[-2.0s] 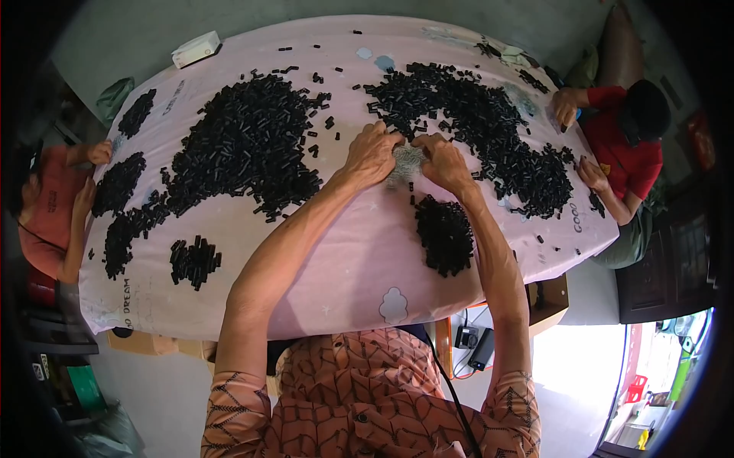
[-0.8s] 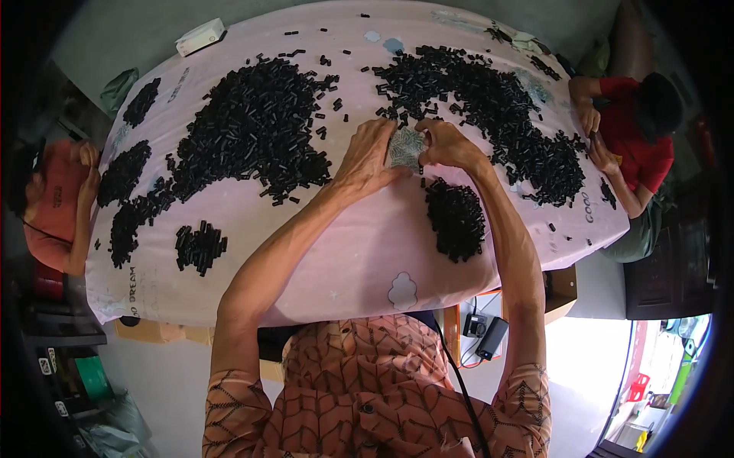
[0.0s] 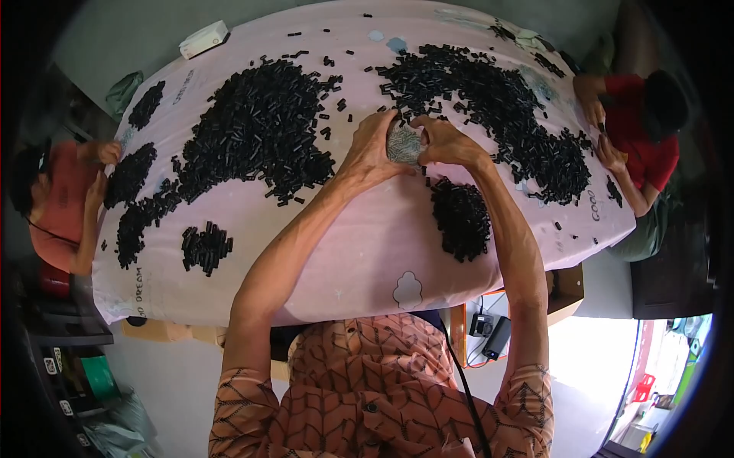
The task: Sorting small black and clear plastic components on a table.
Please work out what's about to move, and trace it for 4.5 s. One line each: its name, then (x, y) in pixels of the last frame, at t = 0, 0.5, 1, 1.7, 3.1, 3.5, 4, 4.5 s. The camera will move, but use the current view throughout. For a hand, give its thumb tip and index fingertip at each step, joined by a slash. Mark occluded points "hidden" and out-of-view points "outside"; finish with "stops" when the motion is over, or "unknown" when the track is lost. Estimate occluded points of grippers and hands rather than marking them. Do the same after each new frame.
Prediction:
bunch of small silvery metal pins: (404, 144) (403, 144) (401, 146) (400, 151) (308, 226) (303, 228) stops
left hand: (411, 174)/(392, 110) (407, 173)/(389, 112) (409, 175)/(394, 115) (407, 178)/(402, 131) (316, 248)/(306, 204) (300, 256)/(285, 213) (292, 258)/(278, 221) (292, 257)/(275, 223)
right hand: (423, 162)/(416, 128) (422, 162)/(412, 130) (419, 163)/(409, 132) (410, 168)/(404, 140) (318, 238)/(317, 213) (388, 188)/(390, 172) (430, 190)/(434, 176) (394, 281)/(389, 256)

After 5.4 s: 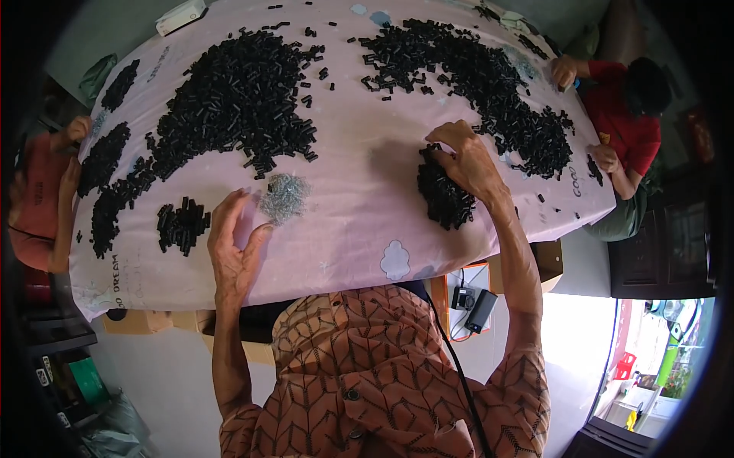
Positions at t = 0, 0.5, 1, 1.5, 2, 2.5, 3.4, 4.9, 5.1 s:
left hand: (265, 228)/(247, 195) (263, 228)/(244, 196) (261, 225)/(242, 196) (269, 243)/(243, 206) (258, 186)/(263, 180) (268, 186)/(272, 175) (257, 159)/(259, 150) (280, 154)/(279, 136) (266, 151)/(270, 134)
right hand: (445, 151)/(437, 138) (459, 185)/(453, 171) (465, 240)/(457, 224) (431, 211)/(427, 199) (302, 174)/(292, 175) (317, 155)/(307, 155) (331, 142)/(327, 141) (299, 142)/(301, 139) (290, 150)/(287, 151)

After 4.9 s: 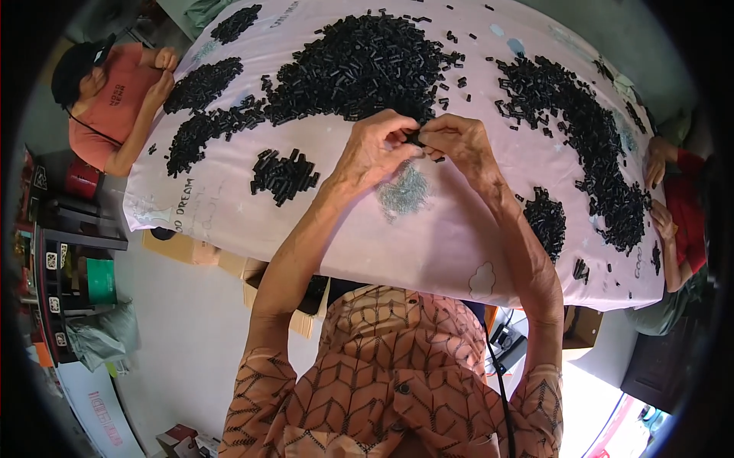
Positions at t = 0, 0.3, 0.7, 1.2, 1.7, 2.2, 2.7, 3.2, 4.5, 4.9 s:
small black plastic piece: (411, 137) (401, 128) (389, 120) (396, 124) (402, 139) (413, 137) (415, 136) (394, 121) (423, 135) (414, 138)
small black plastic piece: hidden hidden hidden hidden hidden hidden (436, 156) (435, 158) (438, 136) (428, 139)
left hand: (409, 145)/(413, 127) (398, 137)/(408, 122) (389, 129)/(394, 111) (394, 133)/(400, 115) (403, 150)/(403, 132) (408, 148)/(409, 129) (406, 136)/(409, 125) (388, 120)/(398, 117) (412, 147)/(418, 129) (413, 148)/(417, 130)
right hand: (429, 140)/(430, 137) (423, 145)/(419, 145) (419, 162)/(416, 162) (425, 158)/(423, 157) (431, 138)/(429, 132) (431, 141)/(429, 134) (443, 133)/(441, 122) (447, 161)/(440, 156) (434, 150)/(434, 137) (439, 145)/(435, 137)

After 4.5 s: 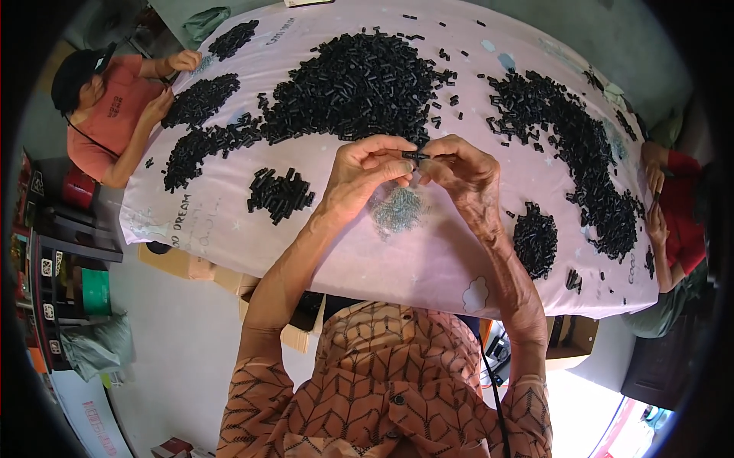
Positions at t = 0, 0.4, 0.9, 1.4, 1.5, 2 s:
small black plastic piece: (423, 156) (413, 159) (412, 160) (413, 161) (413, 162) (411, 168)
right hand: (420, 169)/(419, 156) (424, 164)/(420, 157) (425, 160)/(420, 157) (427, 160)/(423, 161) (426, 161)/(423, 162) (423, 166)/(419, 171)

